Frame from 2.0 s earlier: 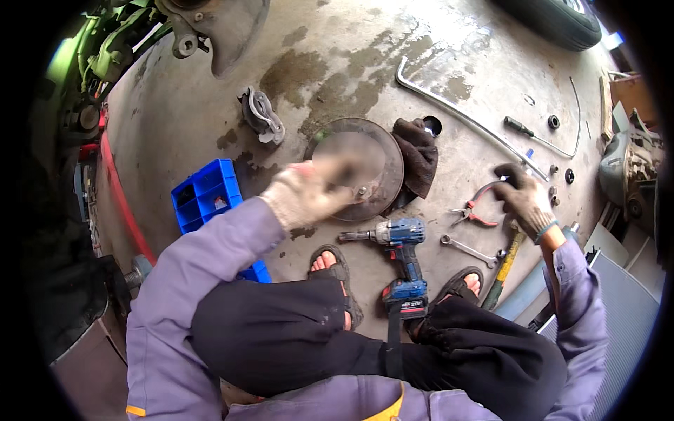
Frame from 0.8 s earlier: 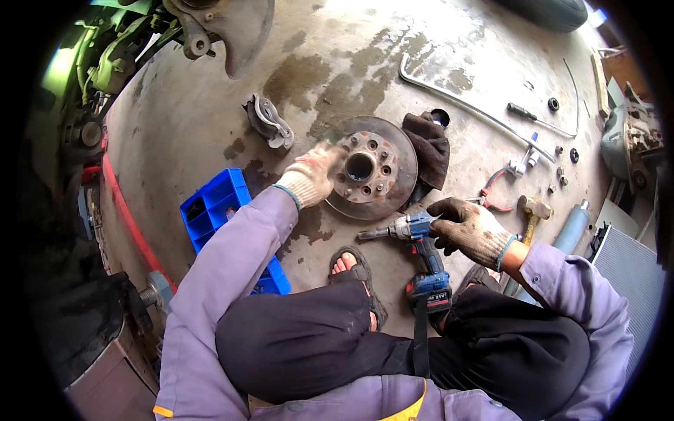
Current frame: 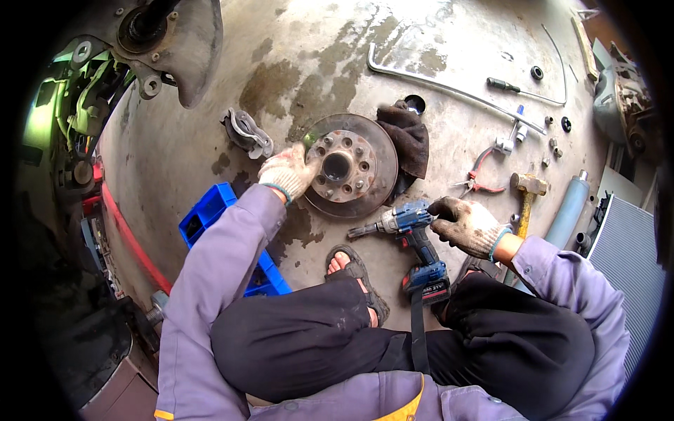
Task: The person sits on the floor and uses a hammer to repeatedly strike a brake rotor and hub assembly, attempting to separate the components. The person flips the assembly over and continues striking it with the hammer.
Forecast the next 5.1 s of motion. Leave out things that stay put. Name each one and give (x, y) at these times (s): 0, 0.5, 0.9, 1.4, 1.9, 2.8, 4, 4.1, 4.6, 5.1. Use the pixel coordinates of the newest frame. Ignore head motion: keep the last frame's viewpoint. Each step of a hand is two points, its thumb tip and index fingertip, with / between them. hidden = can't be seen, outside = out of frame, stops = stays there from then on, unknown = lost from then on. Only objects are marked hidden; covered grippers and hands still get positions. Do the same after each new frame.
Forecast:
rusty brake rotor and hub assembly: (344, 165) (338, 166) (341, 166) (343, 175) (328, 200) (324, 186) (327, 191) (330, 194) (311, 204) (348, 210)
yellow-handled sledge hammer: (526, 207) (526, 207) (526, 207) (521, 208) (541, 146) (478, 135) (418, 133) (392, 128) (480, 94) (431, 192)
left hand: (314, 162)/(301, 154) (304, 174)/(301, 163) (316, 170)/(315, 167) (333, 178)/(327, 185) (309, 215)/(306, 218) (303, 188)/(303, 204) (329, 216)/(324, 226) (321, 208)/(319, 218) (322, 239)/(313, 240) (368, 239)/(354, 233)
right hand: (434, 225)/(436, 214) (436, 227)/(436, 213) (450, 212)/(451, 199) (516, 235)/(525, 229) (531, 180)/(542, 169) (464, 178)/(464, 188) (430, 183)/(418, 168) (418, 180)/(413, 170) (457, 164)/(459, 165) (452, 214)/(448, 205)

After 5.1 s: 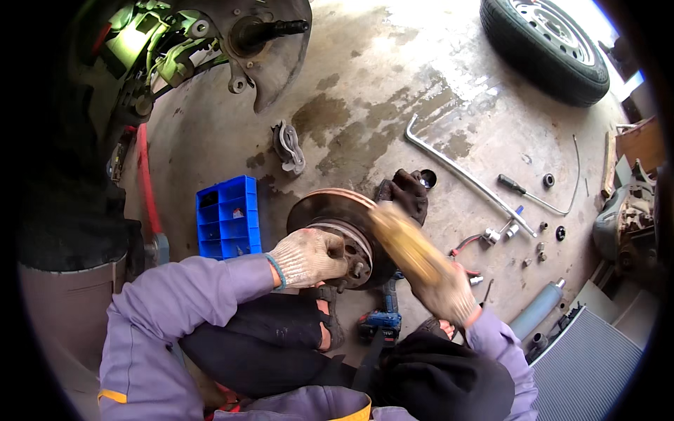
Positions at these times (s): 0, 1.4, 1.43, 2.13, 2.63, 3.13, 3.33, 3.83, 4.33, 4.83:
rusty brake rotor and hub assembly: (343, 238) (349, 202) (354, 200) (336, 240) (339, 228) (362, 199) (368, 195) (368, 200) (362, 193) (375, 181)
yellow-handled sledge hammer: (409, 247) (510, 300) (513, 303) (500, 271) stops
left hand: (347, 264)/(340, 256) (344, 181)/(346, 182) (344, 183)/(347, 184) (316, 274)/(326, 263) (313, 269)/(320, 253) (340, 233)/(343, 229) (343, 226)/(347, 222) (336, 230)/(344, 221) (331, 216)/(326, 202) (356, 190)/(350, 173)
right hand: (424, 274)/(424, 266) (497, 317)/(492, 324) (497, 318)/(492, 324) (436, 249)/(437, 243) (378, 279)/(380, 241) (400, 239)/(403, 217) (400, 236)/(408, 219) (393, 249)/(401, 225) (392, 235)/(400, 218) (414, 194)/(415, 189)

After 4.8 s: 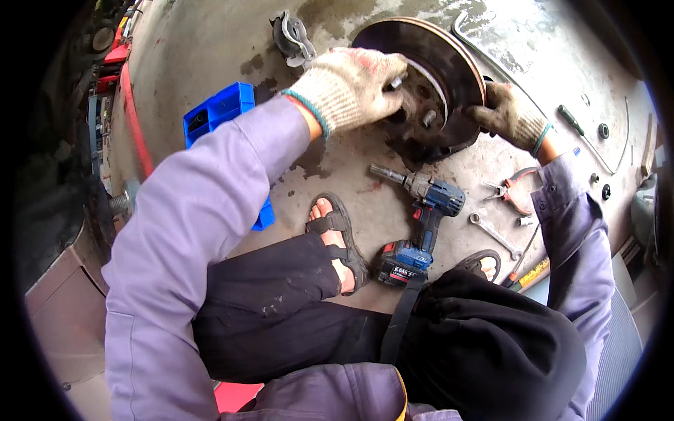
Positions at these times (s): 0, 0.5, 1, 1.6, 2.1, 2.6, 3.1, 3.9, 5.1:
rusty brake rotor and hub assembly: (423, 86) (427, 81) (408, 76) (427, 73) (362, 108) (363, 110) (380, 99) (363, 103) (446, 116)
yellow-handled sledge hammer: (535, 272) (535, 272) (535, 272) (535, 272) (535, 272) (535, 272) (535, 272) (535, 272) (547, 259)
left hand: (400, 95)/(390, 71) (423, 81)/(407, 59) (379, 82)/(374, 63) (416, 56)/(394, 54) (327, 159)/(332, 147) (335, 145)/(312, 123) (344, 126)/(316, 116) (309, 117)/(313, 113) (451, 95)/(443, 84)
right hand: (473, 111)/(471, 105) (480, 96)/(481, 103) (456, 89)/(461, 84) (480, 74)/(480, 72) (410, 148)/(428, 123) (405, 160)/(422, 136) (418, 146)/(436, 132) (462, 148)/(468, 137) (531, 265)/(542, 270)

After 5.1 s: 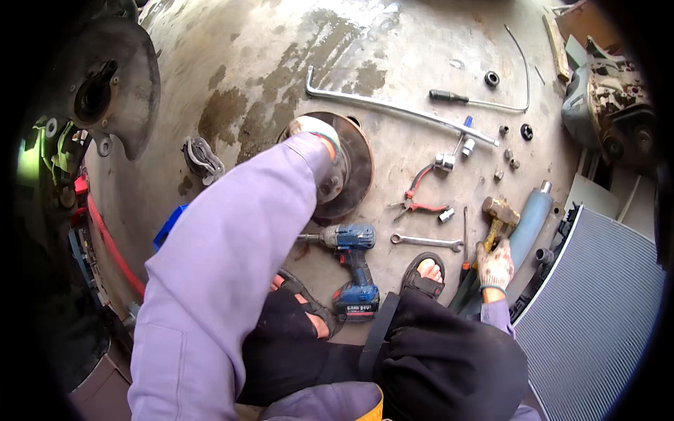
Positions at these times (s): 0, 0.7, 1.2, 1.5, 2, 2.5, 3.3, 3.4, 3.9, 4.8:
rusty brake rotor and hub assembly: (331, 168) (328, 166) (320, 171) (310, 187) (287, 201) (266, 219) (304, 157) (305, 156) (303, 160) (282, 160)
yellow-handled sledge hammer: (494, 232) (495, 231) (398, 220) (370, 299) (279, 231) (326, 229) (353, 142) (337, 118) (320, 119) (238, 111)
left hand: (325, 150)/(318, 143) (344, 168)/(338, 155) (330, 173)/(325, 173) (324, 204)/(317, 201) (317, 213)/(314, 205) (273, 194)/(279, 195) (329, 146)/(322, 148) (333, 132)/(326, 140) (332, 133)/(334, 142) (310, 165)/(309, 165)
right hand: (481, 245)/(497, 242) (485, 235)/(482, 235) (401, 224)/(408, 211) (385, 240)/(392, 215) (367, 204)/(363, 174) (378, 183)/(378, 161) (387, 167)/(396, 165) (380, 149)/(389, 144) (362, 146)/(375, 140) (333, 142)/(350, 135)

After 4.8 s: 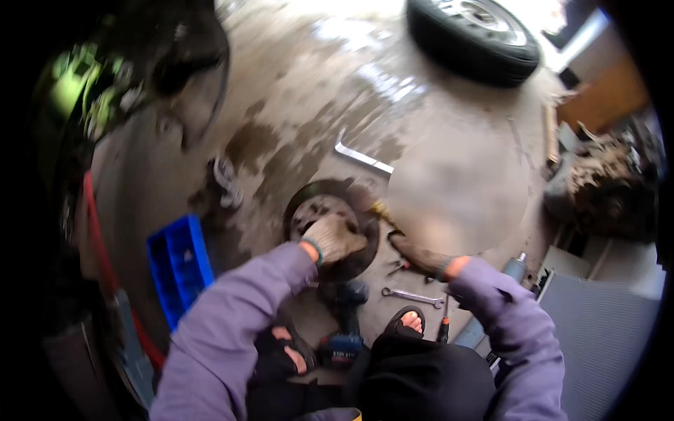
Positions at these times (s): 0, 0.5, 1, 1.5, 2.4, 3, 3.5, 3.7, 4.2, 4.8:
rusty brake rotor and hub assembly: (331, 228) (326, 252) (327, 256) (329, 254) (301, 255) (293, 247) (279, 245) (297, 232) (297, 224) (296, 225)
yellow-handled sledge hammer: (379, 210) (394, 169) (393, 239) (389, 236) (414, 181) (373, 217) (464, 224) (484, 259) (486, 284) (481, 274)
left hand: (357, 242)/(353, 240) (345, 271)/(336, 264) (344, 281)/(338, 279) (337, 256)/(337, 271) (298, 260)/(295, 273) (289, 263)/(300, 254) (274, 254)/(278, 246) (283, 228)/(294, 240) (278, 228)/(284, 233) (231, 300)/(234, 291)
right hand: (397, 236)/(408, 233) (400, 218)/(408, 211) (397, 263)/(405, 265) (395, 260)/(400, 261) (402, 220)/(406, 225) (377, 247)/(378, 255) (453, 246)/(456, 253) (471, 275)/(471, 282) (474, 293)/(479, 299) (347, 305)/(347, 278)

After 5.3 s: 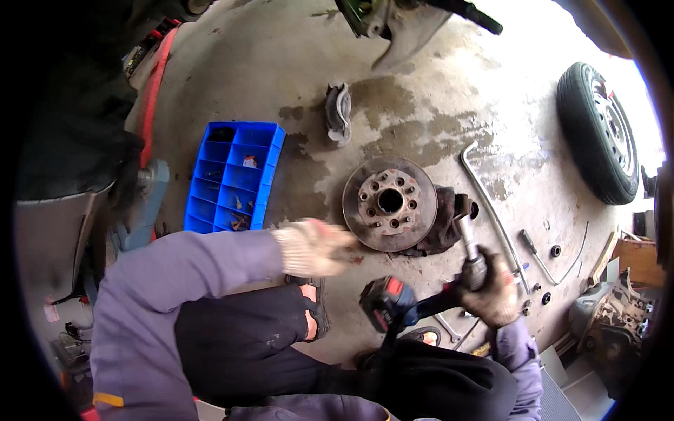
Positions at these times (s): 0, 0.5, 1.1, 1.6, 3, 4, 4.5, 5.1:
rusty brake rotor and hub assembly: (390, 203) (390, 203) (390, 203) (391, 205) (345, 231) (328, 225) (353, 230) (393, 247)
blue cordless impact wrench: (434, 298) (339, 239) (241, 317) (241, 316) hidden hidden hidden hidden
left hand: (343, 269)/(347, 247) (350, 267)/(339, 240) (256, 328)/(241, 329) (237, 305)/(226, 303) (318, 204)/(326, 199) (304, 209)/(314, 203) (322, 228)/(327, 215) (364, 233)/(376, 215)
right hand: (451, 284)/(477, 249) (385, 233)/(406, 206) (343, 267)/(345, 261) (423, 182)/(428, 189) (344, 249)/(368, 238) (359, 251)/(366, 239) (386, 260)/(404, 241) (440, 298)/(460, 277)

